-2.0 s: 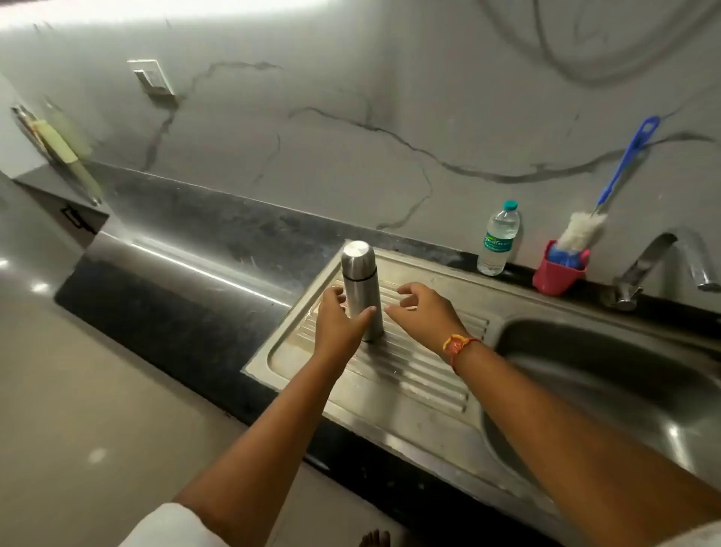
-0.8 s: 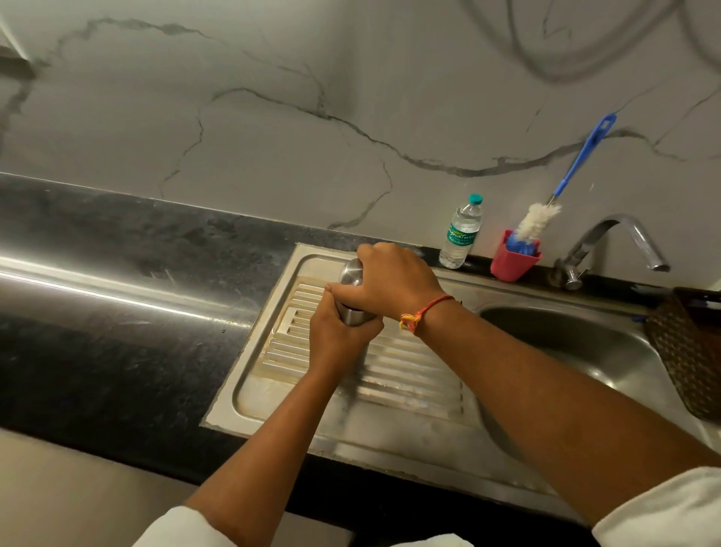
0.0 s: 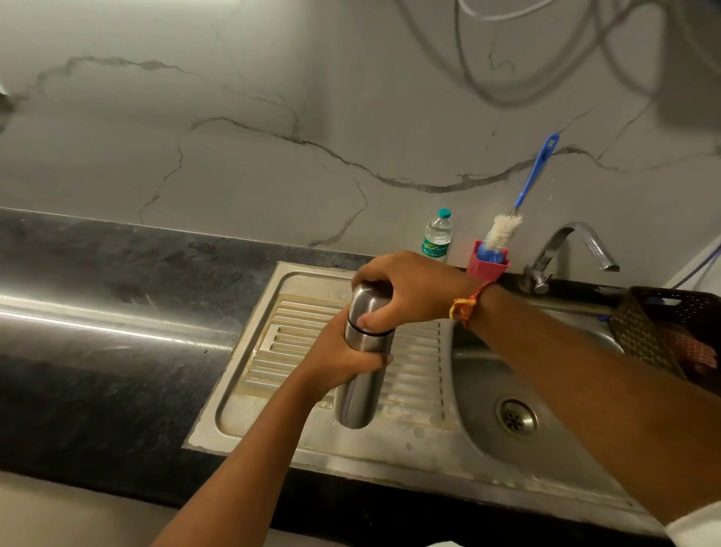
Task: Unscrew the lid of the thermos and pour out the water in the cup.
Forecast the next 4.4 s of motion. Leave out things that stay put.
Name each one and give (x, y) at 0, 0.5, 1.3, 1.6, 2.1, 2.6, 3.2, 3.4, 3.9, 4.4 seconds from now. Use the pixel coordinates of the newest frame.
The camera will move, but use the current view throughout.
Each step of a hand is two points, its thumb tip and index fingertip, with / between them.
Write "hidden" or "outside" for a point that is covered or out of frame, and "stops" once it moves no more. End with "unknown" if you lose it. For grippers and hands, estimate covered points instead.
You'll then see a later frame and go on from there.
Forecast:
steel thermos body: (362, 380) (358, 382) (338, 388) (332, 380) (325, 367) (325, 363) (329, 362) (330, 363) (331, 364) (328, 371)
steel cup lid: (372, 306) (373, 307) (351, 311) (352, 295) (388, 289) (393, 346) (389, 365) stops
black thermos stopper: hidden hidden hidden (342, 316) (331, 301) (329, 297) (331, 298) (333, 300) (334, 302) (339, 293)
left hand: (387, 360)/(382, 323) (388, 362)/(377, 320) (369, 368)/(358, 324) (363, 364)/(350, 320) (352, 351)/(336, 313) (350, 345)/(334, 311) (353, 345)/(338, 309) (355, 346)/(339, 311) (360, 346)/(342, 309) (361, 354)/(347, 312)
right hand: (358, 321)/(350, 291) (356, 319)/(370, 288) (334, 327)/(349, 293) (357, 318)/(340, 277) (383, 314)/(382, 280) (383, 368)/(391, 335) (390, 384)/(391, 353) (384, 388)/(389, 350) (316, 282)/(343, 284) (314, 300)/(346, 300)

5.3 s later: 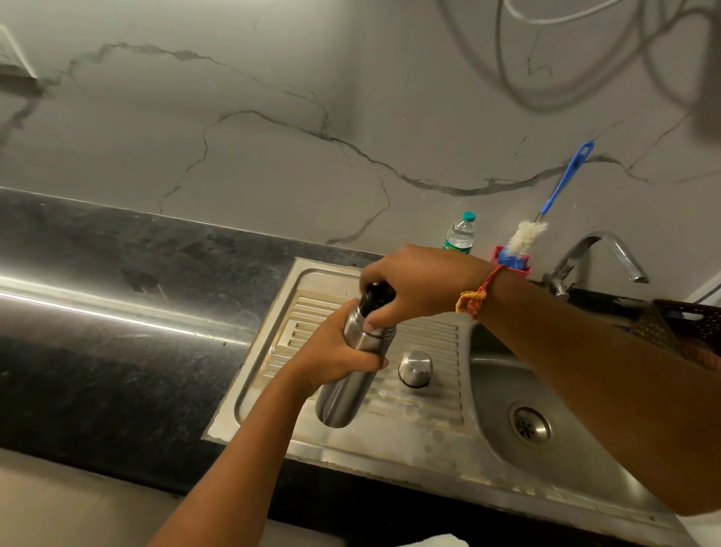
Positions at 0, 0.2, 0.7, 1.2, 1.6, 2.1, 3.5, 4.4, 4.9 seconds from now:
steel thermos body: (350, 378) (350, 380) (345, 377) (345, 365) (327, 349) (329, 352) (444, 334) (656, 409) (648, 435)
black thermos stopper: (377, 298) (378, 303) (372, 302) (372, 279) (392, 312) (382, 368) hidden (407, 371) (407, 371)
left hand: (380, 363)/(381, 317) (380, 362)/(379, 317) (376, 361)/(375, 319) (373, 357)/(369, 315) (355, 342)/(340, 308) (353, 348)/(339, 311) (482, 336)/(448, 290) (574, 403)/(539, 362) (579, 434)/(530, 367)
right hand: (371, 321)/(363, 296) (364, 333)/(346, 298) (370, 337)/(339, 303) (372, 300)/(353, 268) (386, 333)/(382, 304) (387, 385)/(375, 360) (431, 351)/(435, 300) (636, 412)/(626, 366) (635, 442)/(609, 402)

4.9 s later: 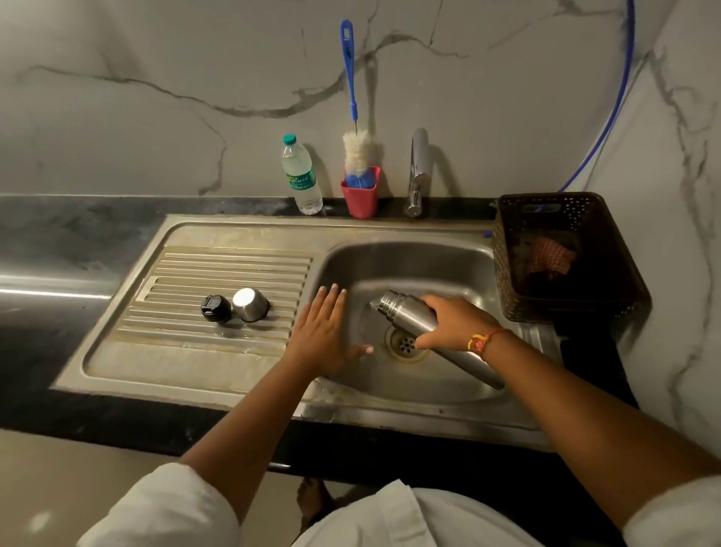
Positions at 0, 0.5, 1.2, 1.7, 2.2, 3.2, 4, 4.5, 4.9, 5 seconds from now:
steel thermos body: (439, 337) (444, 335) (448, 335) (447, 334) (449, 331) (450, 319) (463, 303) (459, 306) (454, 309) (453, 312)
left hand: (373, 345)/(340, 288) (375, 338)/(347, 290) (374, 337)/(348, 291) (374, 338)/(349, 293) (376, 337)/(351, 293) (378, 339)/(354, 294) (380, 347)/(356, 299) stops
right hand: (416, 345)/(416, 311) (422, 347)/(424, 315) (422, 347)/(424, 317) (423, 348)/(425, 316) (427, 347)/(427, 315) (435, 342)/(430, 309) (437, 318)/(425, 295) (435, 336)/(424, 299) (429, 341)/(422, 304) (428, 342)/(423, 305)

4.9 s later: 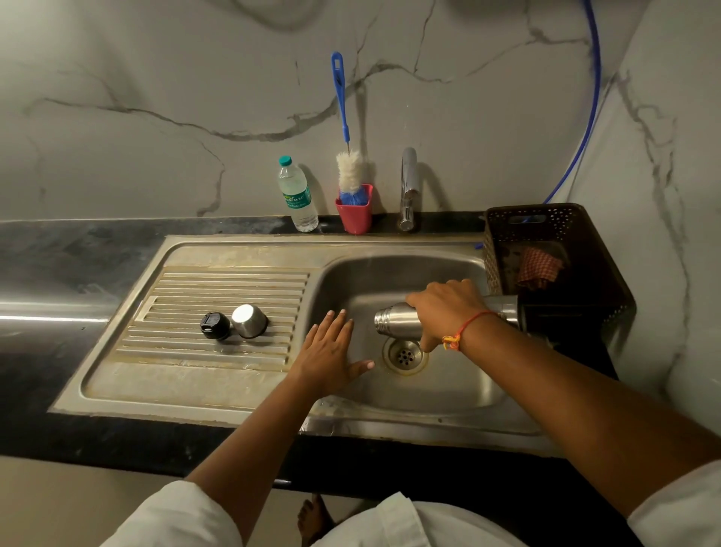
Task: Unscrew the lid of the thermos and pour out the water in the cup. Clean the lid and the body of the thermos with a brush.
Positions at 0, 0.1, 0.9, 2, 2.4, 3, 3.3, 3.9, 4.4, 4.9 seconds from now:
steel thermos body: (447, 317) (447, 319) (332, 294) (138, 263) (148, 262) stops
steel cup lid: (249, 320) (249, 320) (249, 320) (249, 320) (249, 320) (249, 321) (247, 320) (250, 319) (246, 319) (290, 292)
left hand: (376, 359)/(349, 315) (376, 358)/(349, 314) (322, 320)/(317, 273) (176, 287)/(149, 268) (182, 290)/(159, 271) (185, 296)/(162, 279) (188, 307)/(154, 295) (222, 337)/(210, 312) (230, 342)/(216, 312) (292, 306)/(282, 274)
right hand: (425, 349)/(417, 313) (424, 350)/(418, 315) (324, 316)/(333, 270) (210, 299)/(229, 279) (216, 304)/(233, 284) (218, 311)/(234, 288) (218, 314)/(232, 290) (226, 331)/(237, 295) (228, 327)/(233, 299) (265, 302)/(276, 271)

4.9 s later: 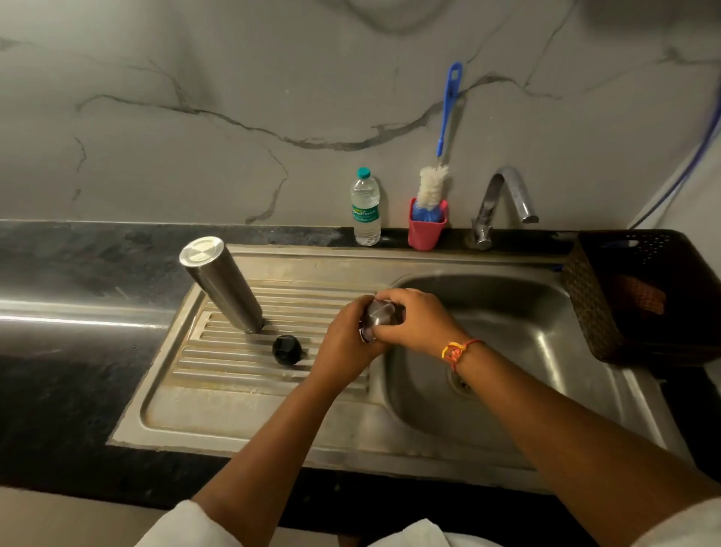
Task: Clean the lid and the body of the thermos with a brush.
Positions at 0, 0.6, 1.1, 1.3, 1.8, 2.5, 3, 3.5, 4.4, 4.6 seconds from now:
steel cup lid: (380, 318) (412, 257) (400, 248) (400, 248) (397, 254) (401, 253) (376, 275) (347, 302) (309, 258) (302, 259)
blue and white bottle brush: (439, 153) (439, 153) (438, 145) (437, 138) (435, 160) (445, 112) (449, 131) (424, 250) (366, 301) (374, 312)
left hand: (393, 338)/(379, 300) (417, 238)/(415, 257) (397, 231)/(404, 245) (396, 230)/(402, 246) (393, 235)/(401, 253) (396, 236)/(405, 250) (367, 260)/(380, 272) (336, 292)/(350, 298) (306, 241)/(321, 248) (300, 241)/(313, 248)
right hand: (370, 335)/(374, 298) (450, 139)/(464, 135) (434, 88)/(452, 97) (431, 89)/(447, 96) (425, 114)/(442, 119) (448, 30)/(467, 53) (468, 25)/(468, 51) (464, 220)/(451, 232) (399, 363)/(384, 343) (428, 354)/(398, 356)

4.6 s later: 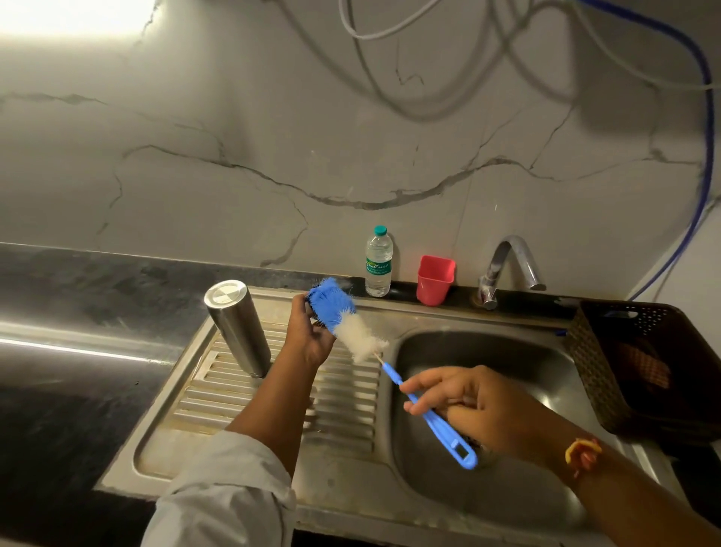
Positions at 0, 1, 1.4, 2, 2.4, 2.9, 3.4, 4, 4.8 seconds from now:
steel cup lid: (315, 307) (309, 296) (295, 287) (291, 284) (312, 285) (320, 296) (323, 283) (327, 289) (318, 269)
blue and white bottle brush: (385, 365) (416, 342) (396, 343) (402, 339) (392, 352) (407, 338) (414, 349) stops
left hand: (317, 291)/(327, 298) (307, 279)/(322, 280) (289, 268)/(308, 272) (281, 260)/(310, 266) (303, 267)/(321, 272) (312, 270)/(335, 282) (312, 261)/(338, 274) (318, 267)/(341, 279) (310, 252)/(337, 264)
right hand: (443, 414)/(413, 414) (417, 342)/(420, 355) (413, 359)/(399, 360) (435, 351)/(439, 363) (423, 363)/(412, 386) (430, 355)/(427, 372) (443, 360)/(443, 363) (443, 358)/(440, 357) (441, 366)/(426, 388)

